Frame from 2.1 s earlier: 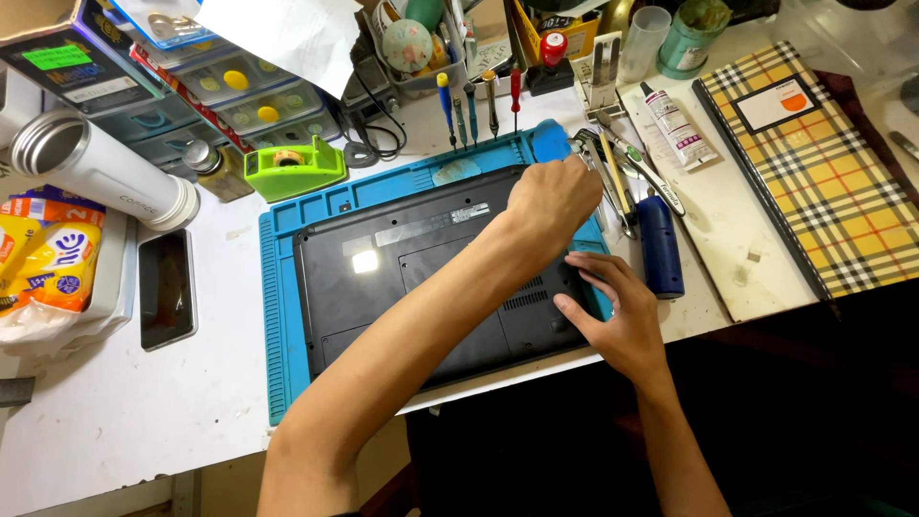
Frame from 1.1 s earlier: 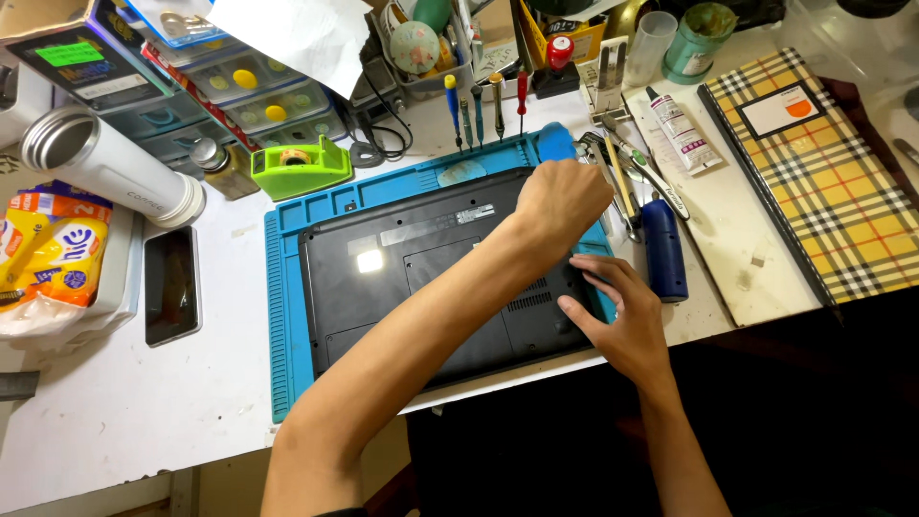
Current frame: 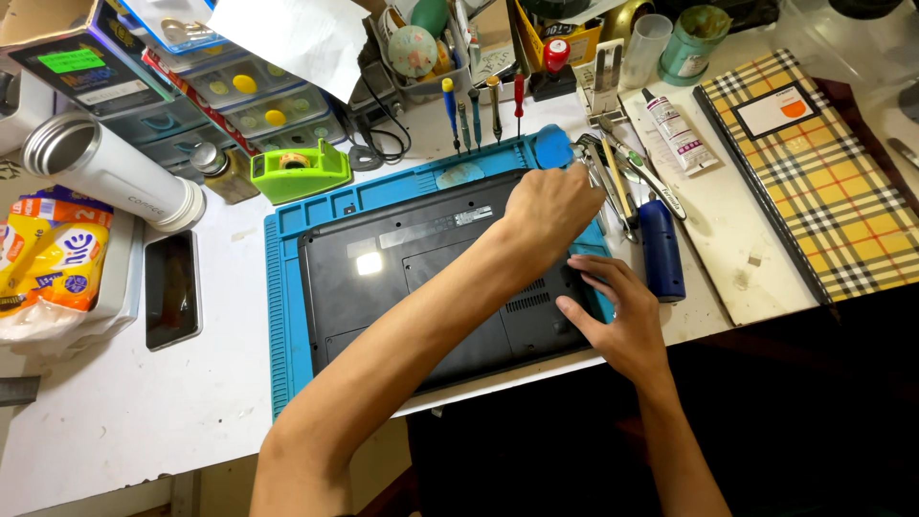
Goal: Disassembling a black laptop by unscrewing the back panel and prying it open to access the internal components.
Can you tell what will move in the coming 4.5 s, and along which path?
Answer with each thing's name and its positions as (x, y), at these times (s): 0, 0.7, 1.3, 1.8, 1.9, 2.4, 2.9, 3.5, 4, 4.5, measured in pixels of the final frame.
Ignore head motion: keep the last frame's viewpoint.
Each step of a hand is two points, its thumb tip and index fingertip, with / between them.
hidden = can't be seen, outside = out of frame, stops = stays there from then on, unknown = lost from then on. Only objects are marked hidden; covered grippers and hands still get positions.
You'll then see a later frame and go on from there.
small silver screwdriver: hidden (526, 236) (526, 279) (532, 287) (531, 287) (528, 287) (540, 278) hidden hidden hidden
left hand: (564, 202)/(574, 207) (509, 237)/(515, 230) (519, 285)/(519, 277) (527, 287)/(524, 287) (525, 289)/(522, 288) (523, 290)/(520, 287) (526, 276)/(523, 276) (587, 264)/(585, 274) stops
right hand: (556, 299)/(570, 266) (557, 295)/(571, 263) (571, 288)/(570, 282) (565, 294)/(560, 287) (563, 294)/(555, 285) (550, 305)/(554, 281) (557, 304)/(564, 261) (558, 306)/(574, 265) (561, 305)/(577, 264) (565, 304)/(582, 281)

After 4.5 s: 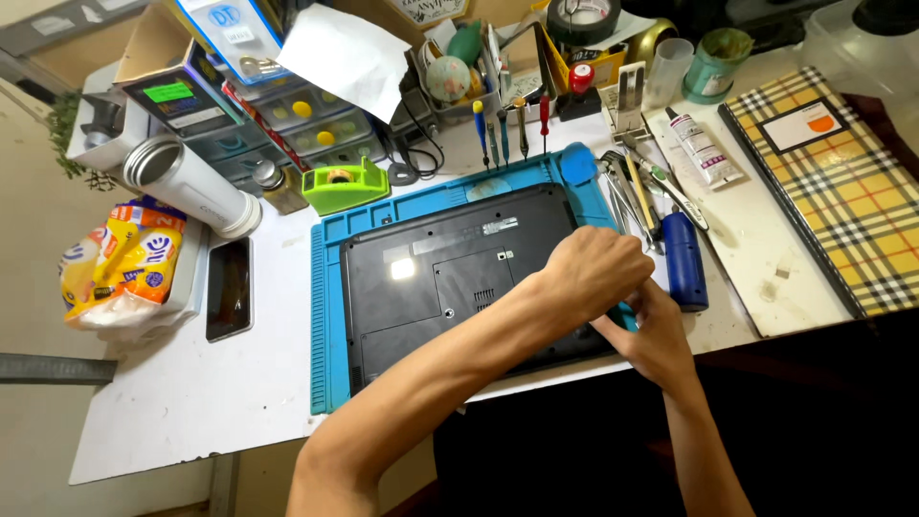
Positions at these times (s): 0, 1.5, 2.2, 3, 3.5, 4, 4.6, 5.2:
left hand: (617, 270)/(612, 287) (616, 271)/(609, 282) (601, 267)/(598, 276) (608, 273)/(609, 279) (597, 268)/(599, 278) (596, 268)/(598, 284) (605, 279)/(614, 281) (596, 285)/(614, 278)
right hand: (593, 313)/(611, 291) (583, 310)/(601, 277) stops

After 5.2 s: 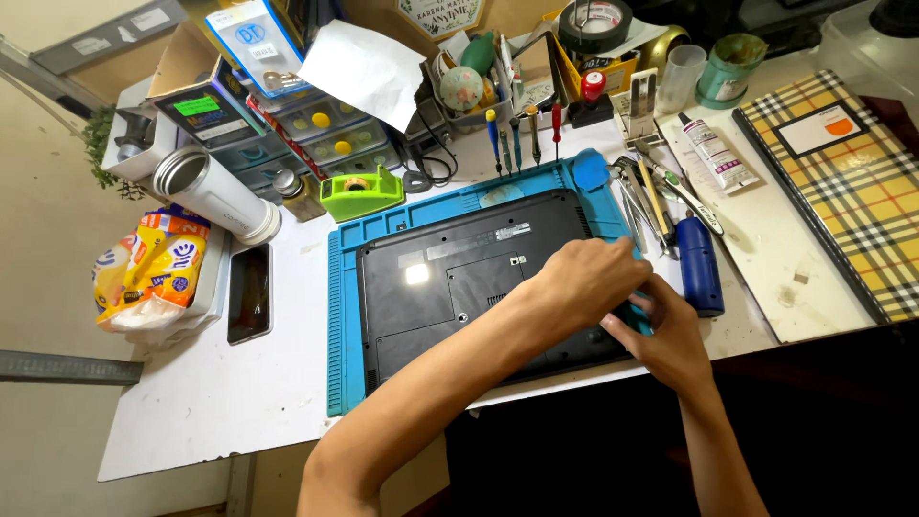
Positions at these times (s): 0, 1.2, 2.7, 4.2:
left hand: (605, 286)/(624, 279) (606, 280)/(628, 270) (598, 273)/(603, 276) (603, 266)/(602, 278)

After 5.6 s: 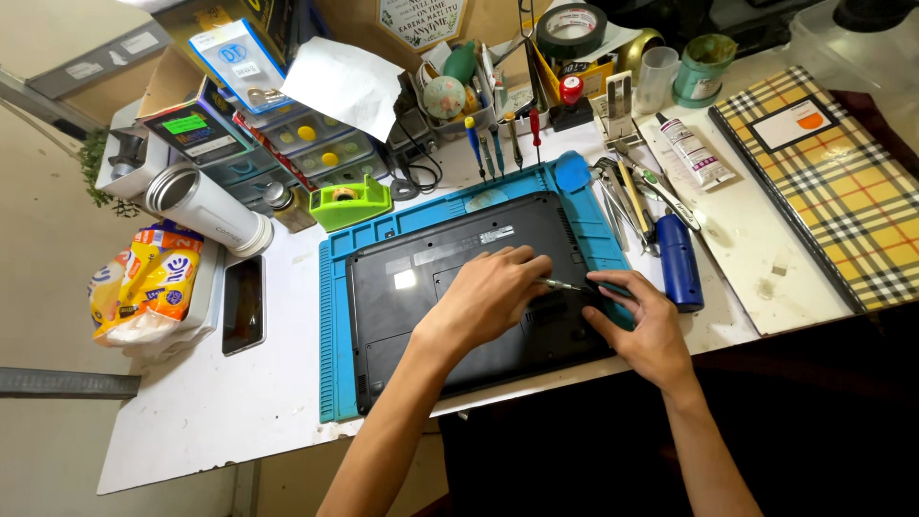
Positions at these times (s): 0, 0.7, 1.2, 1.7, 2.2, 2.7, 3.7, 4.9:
left hand: (544, 289)/(542, 280) (549, 295)/(545, 293) (553, 295)/(550, 293) (557, 294)/(552, 290) (556, 295)/(552, 288) (552, 283)/(544, 288) (577, 273)/(584, 278) (548, 287)/(542, 280)
right hand: (579, 308)/(586, 276) (580, 312)/(596, 260) (579, 312)/(597, 260) (578, 311)/(597, 260) (579, 311)/(596, 260) (580, 311)/(598, 260) (581, 310)/(600, 265) (580, 308)/(583, 293)

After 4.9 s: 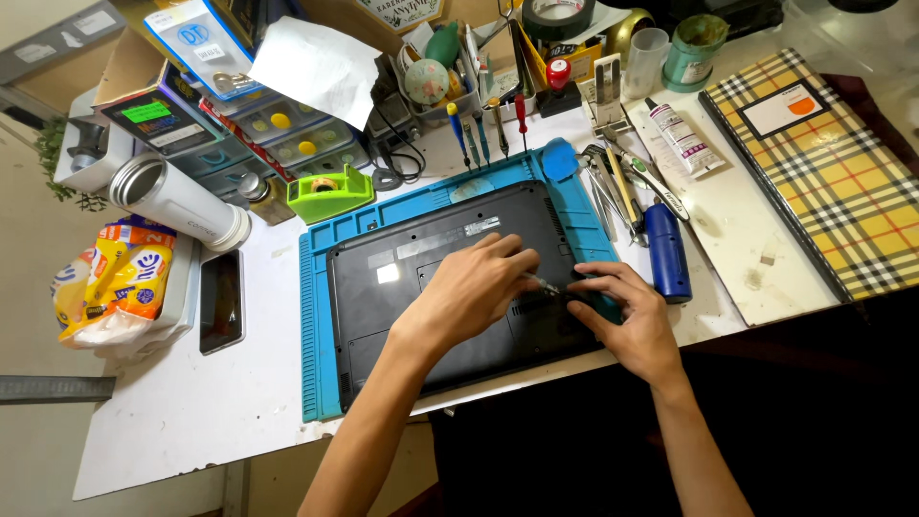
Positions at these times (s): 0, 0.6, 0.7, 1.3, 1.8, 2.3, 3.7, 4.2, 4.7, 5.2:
small silver screwdriver: (538, 281) (538, 293) (539, 295) (517, 319) hidden hidden hidden hidden hidden hidden
left hand: (534, 284)/(528, 276) (529, 299)/(526, 292) (535, 302)/(531, 295) (508, 320)/(498, 323) (507, 338)/(496, 346) (540, 335)/(537, 350) (531, 341)/(545, 333) (543, 340)/(541, 346) (537, 337)/(543, 341) (524, 337)/(526, 345)
right hand: (567, 304)/(571, 288) (574, 295)/(569, 288) (569, 299)/(563, 288) (586, 293)/(572, 271) (585, 293)/(574, 272) (588, 291)/(575, 272) (589, 339)/(571, 269) (596, 338)/(575, 270) stops

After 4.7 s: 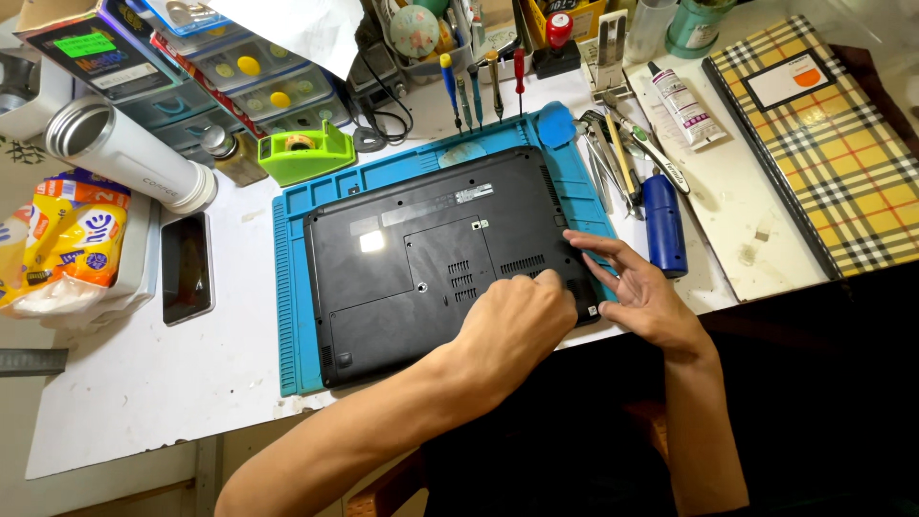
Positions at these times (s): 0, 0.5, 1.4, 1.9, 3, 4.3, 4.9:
small silver screwdriver: hidden hidden (527, 299) (517, 316) (531, 307) (516, 321) (522, 310)
left hand: (531, 310)/(537, 315) (518, 311)/(519, 319) (510, 299)/(497, 297) (503, 314)/(491, 321) (514, 301)/(498, 296) (501, 316)/(479, 326) (514, 315)/(521, 321)
right hand: (594, 313)/(573, 244) (595, 313)/(575, 243) (578, 316)/(568, 280) (574, 311)/(567, 285) (581, 303)/(570, 276) (581, 298)/(570, 275) (584, 296)/(570, 271)

